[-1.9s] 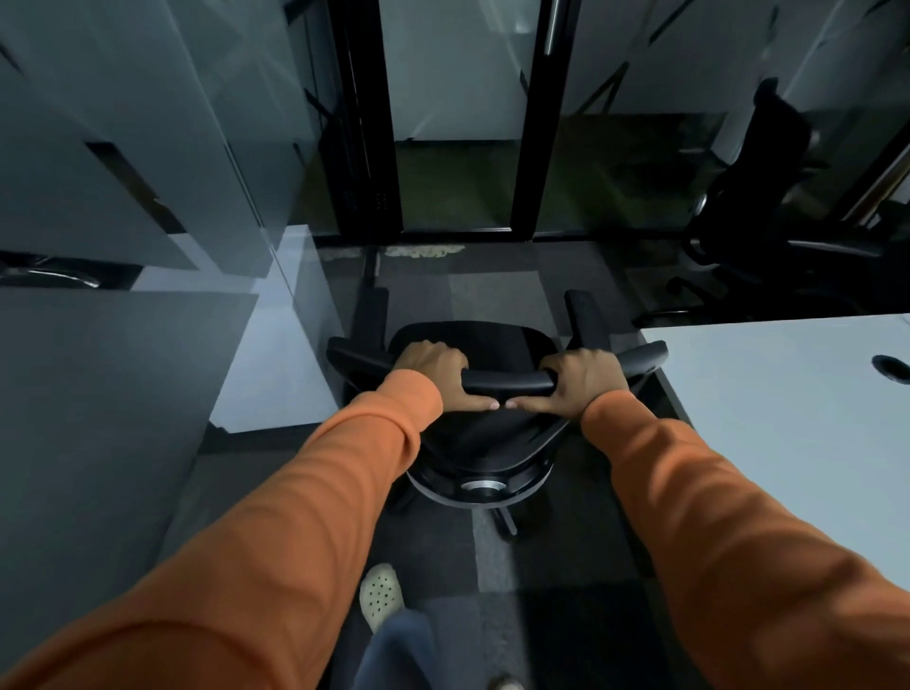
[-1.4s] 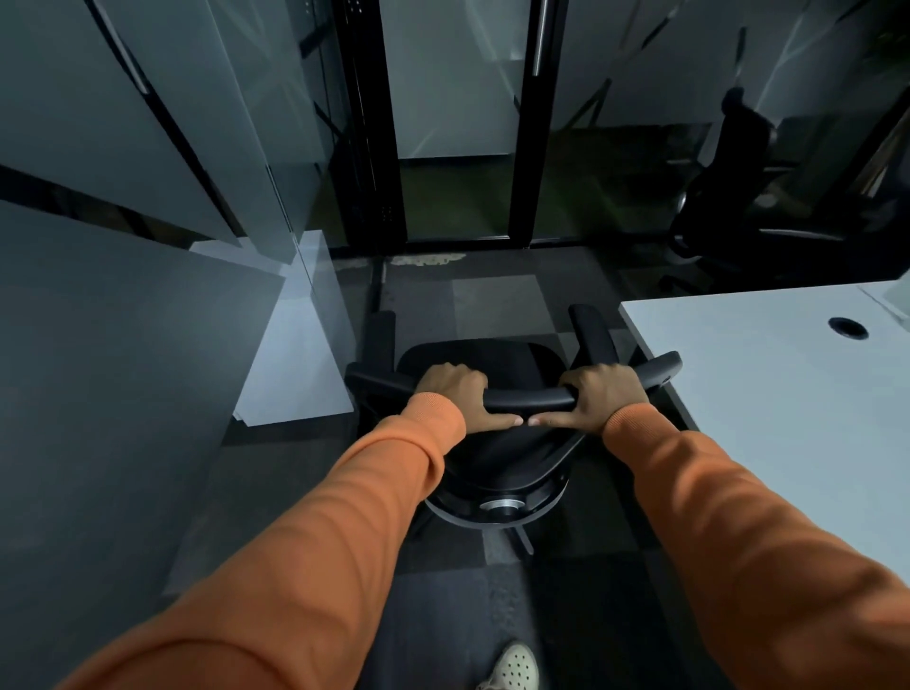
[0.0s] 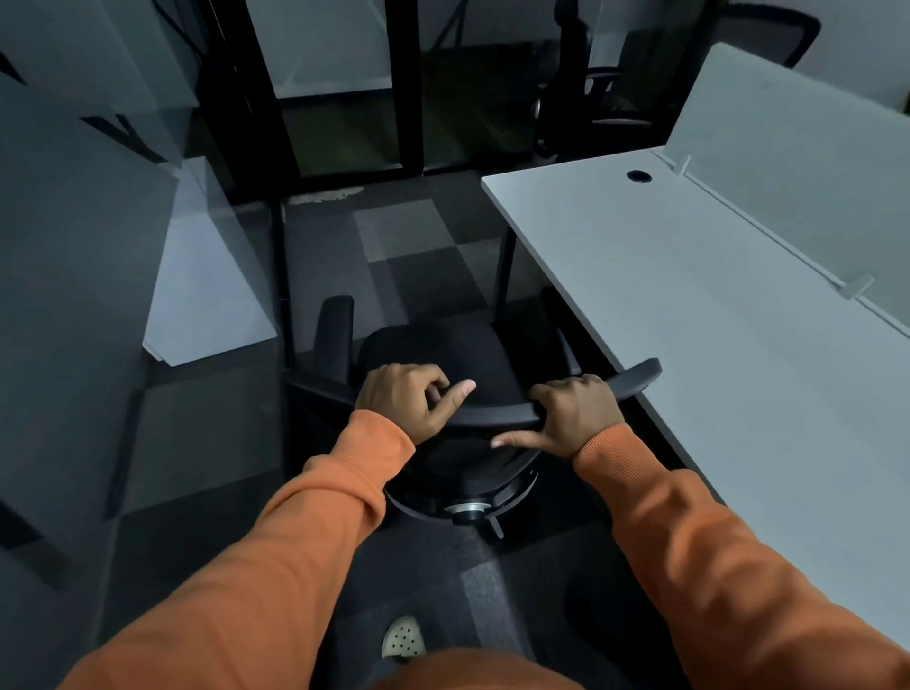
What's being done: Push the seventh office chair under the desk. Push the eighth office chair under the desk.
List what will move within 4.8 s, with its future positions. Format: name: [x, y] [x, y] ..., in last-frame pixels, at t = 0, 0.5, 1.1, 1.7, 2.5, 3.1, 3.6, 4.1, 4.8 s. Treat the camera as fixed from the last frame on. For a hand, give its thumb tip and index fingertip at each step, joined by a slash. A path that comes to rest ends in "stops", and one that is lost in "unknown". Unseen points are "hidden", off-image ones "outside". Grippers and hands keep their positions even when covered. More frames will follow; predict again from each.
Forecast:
black mesh office chair: [462, 434] [474, 418] [460, 339] [488, 316] [463, 256] [476, 227] [512, 262] [512, 262] hidden
left hand: [471, 382]/[444, 392] [461, 345]/[446, 358] [478, 265]/[453, 277] [508, 244]/[466, 244] [478, 208]/[465, 209] [539, 243]/[537, 255] [611, 504]/[663, 521] outside unknown
right hand: [495, 441]/[551, 416] [481, 414]/[540, 409] [450, 315]/[501, 333] [483, 301]/[523, 311] [473, 246]/[509, 258] [522, 251]/[545, 256] [595, 496]/[638, 530] outside unknown

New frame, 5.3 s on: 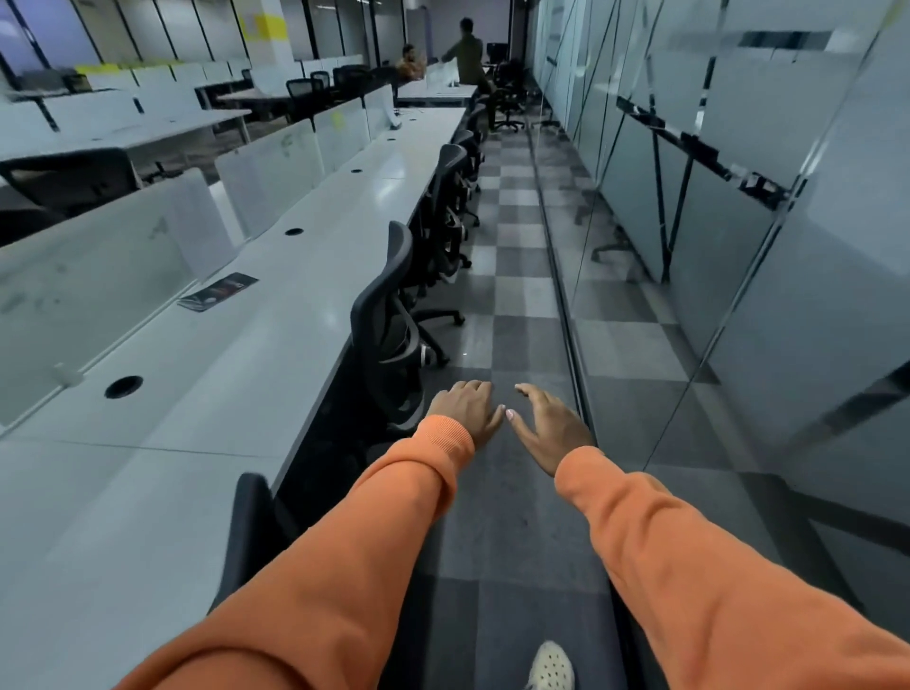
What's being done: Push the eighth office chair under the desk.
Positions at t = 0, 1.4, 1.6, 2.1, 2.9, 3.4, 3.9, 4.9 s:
left hand: [501, 406]/[484, 391] [498, 226]/[492, 225] [508, 216]/[500, 216] [518, 184]/[511, 186] [513, 158]/[509, 159] [516, 144]/[512, 146] [503, 132]/[499, 134] [506, 114]/[502, 117]
right hand: [509, 410]/[519, 386] [504, 229]/[509, 224] [510, 216]/[515, 212] [520, 184]/[523, 182] [515, 157]/[517, 154] [517, 144]/[519, 143] [506, 133]/[507, 132] [506, 114]/[507, 115]

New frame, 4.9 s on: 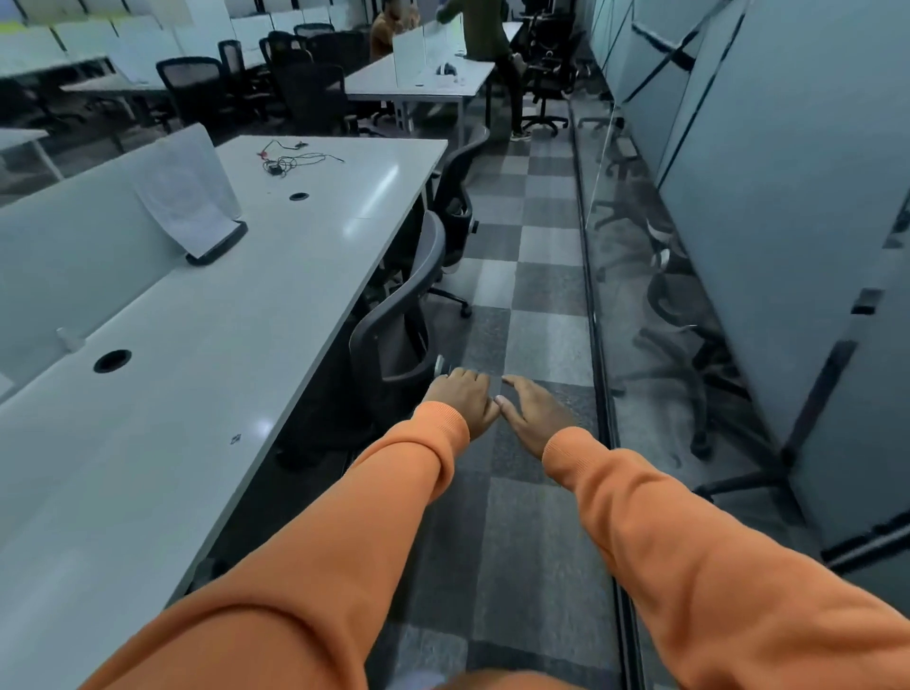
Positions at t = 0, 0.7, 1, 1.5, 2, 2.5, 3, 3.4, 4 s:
left hand: [495, 395]/[478, 385] [506, 255]/[494, 254] [511, 220]/[499, 224] [527, 170]/[516, 173] [514, 124]/[508, 122] [493, 115]/[486, 116] [484, 105]/[477, 108] [468, 101]/[461, 105] [429, 98]/[421, 103]
right hand: [498, 394]/[506, 376] [511, 254]/[515, 248] [514, 216]/[517, 212] [529, 169]/[527, 168] [518, 135]/[516, 134] [496, 114]/[494, 113] [488, 102]/[485, 102] [470, 97]/[465, 96] [431, 97]/[426, 96]

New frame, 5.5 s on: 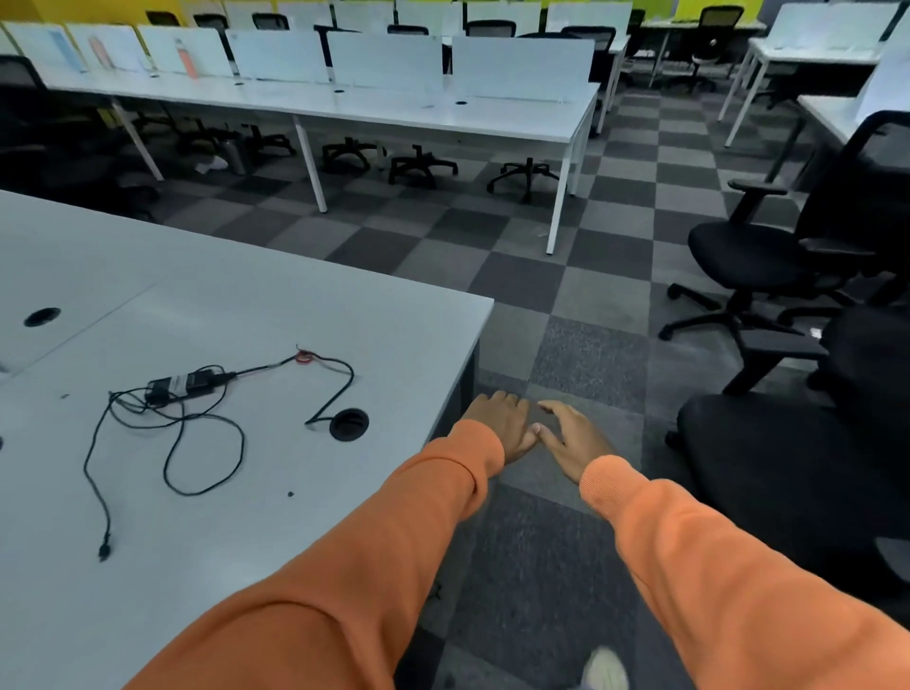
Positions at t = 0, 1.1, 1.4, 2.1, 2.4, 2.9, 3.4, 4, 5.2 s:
left hand: [532, 423]/[515, 405] [514, 237]/[500, 234] [481, 207]/[467, 204] [436, 164]/[423, 165] [409, 133]/[395, 133] [321, 69]/[310, 62] [258, 29]/[241, 10] [202, 37]/[186, 28] [116, 59]/[103, 55]
right hand: [537, 426]/[539, 405] [523, 240]/[516, 228] [492, 205]/[485, 196] [449, 169]/[439, 163] [422, 137]/[411, 131] [335, 80]/[324, 70] [279, 30]/[267, 9] [217, 45]/[208, 33] [123, 63]/[116, 56]

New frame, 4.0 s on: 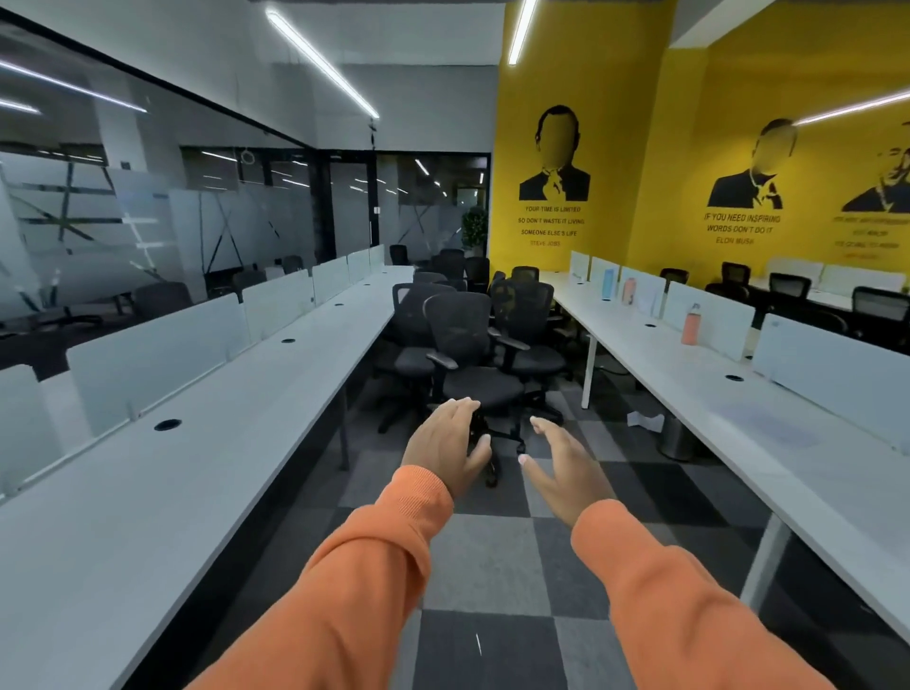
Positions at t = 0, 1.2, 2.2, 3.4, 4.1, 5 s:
left hand: [487, 432]/[476, 397] [494, 345]/[488, 335] [479, 324]/[476, 320] [444, 311]/[440, 308] [429, 303]/[427, 301] [437, 309]/[427, 306]
right hand: [522, 455]/[534, 416] [500, 351]/[504, 340] [481, 324]/[477, 317] [448, 314]/[447, 310] [433, 312]/[435, 308] [428, 303]/[431, 305]

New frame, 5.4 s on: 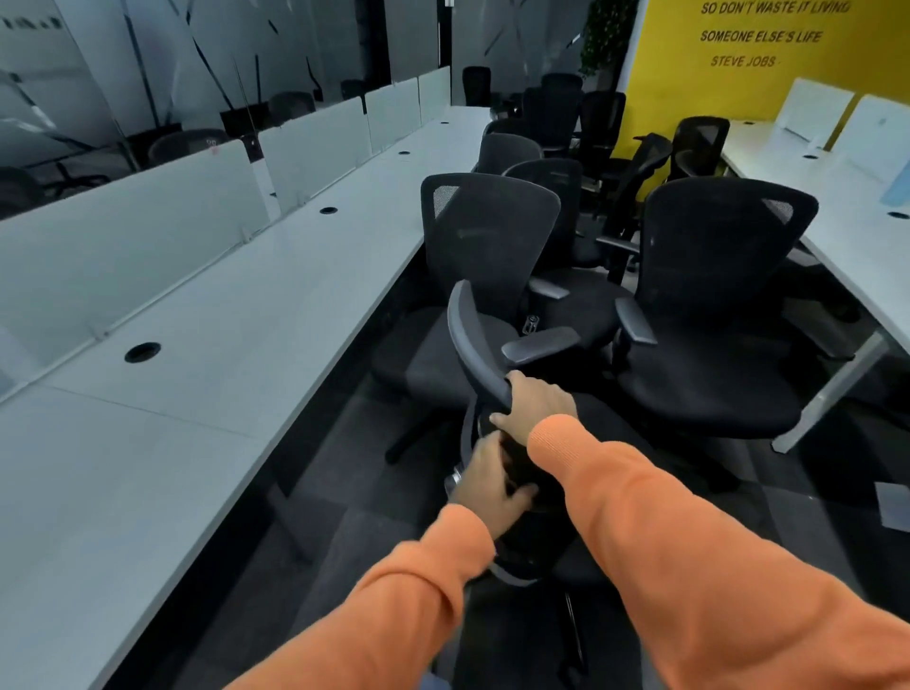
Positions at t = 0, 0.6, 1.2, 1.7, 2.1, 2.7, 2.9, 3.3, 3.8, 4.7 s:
black mesh office chair: [540, 469] [564, 500] [565, 564] [548, 615] outside outside outside outside outside hidden
left hand: [535, 489]/[512, 440] [573, 469]/[532, 421] [534, 593]/[493, 500] outside/[451, 659] outside unknown
right hand: [495, 410]/[511, 384] [584, 488]/[636, 466] [569, 614]/[651, 608] outside outside unknown

